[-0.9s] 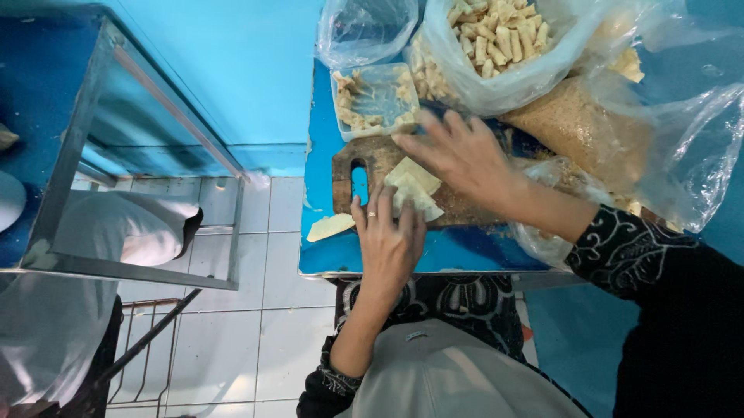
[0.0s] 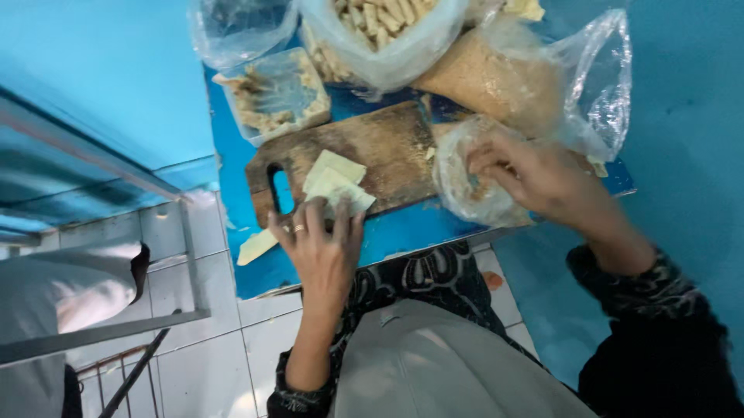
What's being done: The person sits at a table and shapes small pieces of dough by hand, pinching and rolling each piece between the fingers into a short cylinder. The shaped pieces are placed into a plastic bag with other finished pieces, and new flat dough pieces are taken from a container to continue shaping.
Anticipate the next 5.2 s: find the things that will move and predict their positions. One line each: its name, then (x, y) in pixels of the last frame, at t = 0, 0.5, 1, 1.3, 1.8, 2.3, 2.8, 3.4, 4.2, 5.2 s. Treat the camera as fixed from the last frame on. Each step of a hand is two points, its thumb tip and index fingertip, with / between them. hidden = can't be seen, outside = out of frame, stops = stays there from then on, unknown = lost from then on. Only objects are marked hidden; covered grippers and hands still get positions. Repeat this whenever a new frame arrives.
left hand: (359, 214)/(344, 199) (340, 218)/(330, 210) (312, 217)/(301, 215) (318, 214)/(309, 217) (323, 214)/(316, 218) (334, 212)/(328, 204) (336, 210)/(329, 203) (331, 212)/(326, 205) (329, 206)/(319, 202) (329, 196)/(325, 184)
right hand: (487, 174)/(473, 150) (479, 208)/(476, 188) (485, 171)/(494, 148) (402, 181)/(413, 156) (352, 201)/(352, 181) (368, 207)/(372, 195) (354, 208)/(355, 194) (349, 210)/(353, 197) (354, 205)/(355, 191) (347, 191)/(350, 181)

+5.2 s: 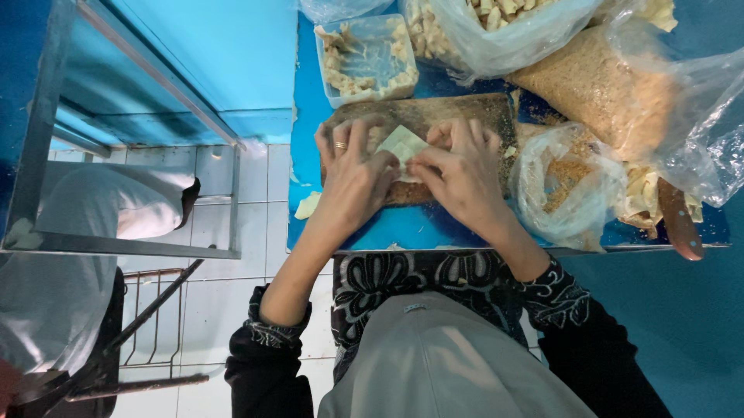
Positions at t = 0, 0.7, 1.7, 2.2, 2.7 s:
pale yellow dough wrapper: (405, 173) (407, 173) (415, 145) (436, 146) (431, 207)
left hand: (392, 173)/(392, 161) (394, 165)/(393, 162) (416, 193)/(409, 172) (438, 198)/(427, 180) (436, 225)/(432, 195)
right hand: (411, 172)/(417, 163) (410, 163)/(416, 152) (418, 139)/(424, 129) (448, 151)/(446, 133) (447, 212)/(446, 192)

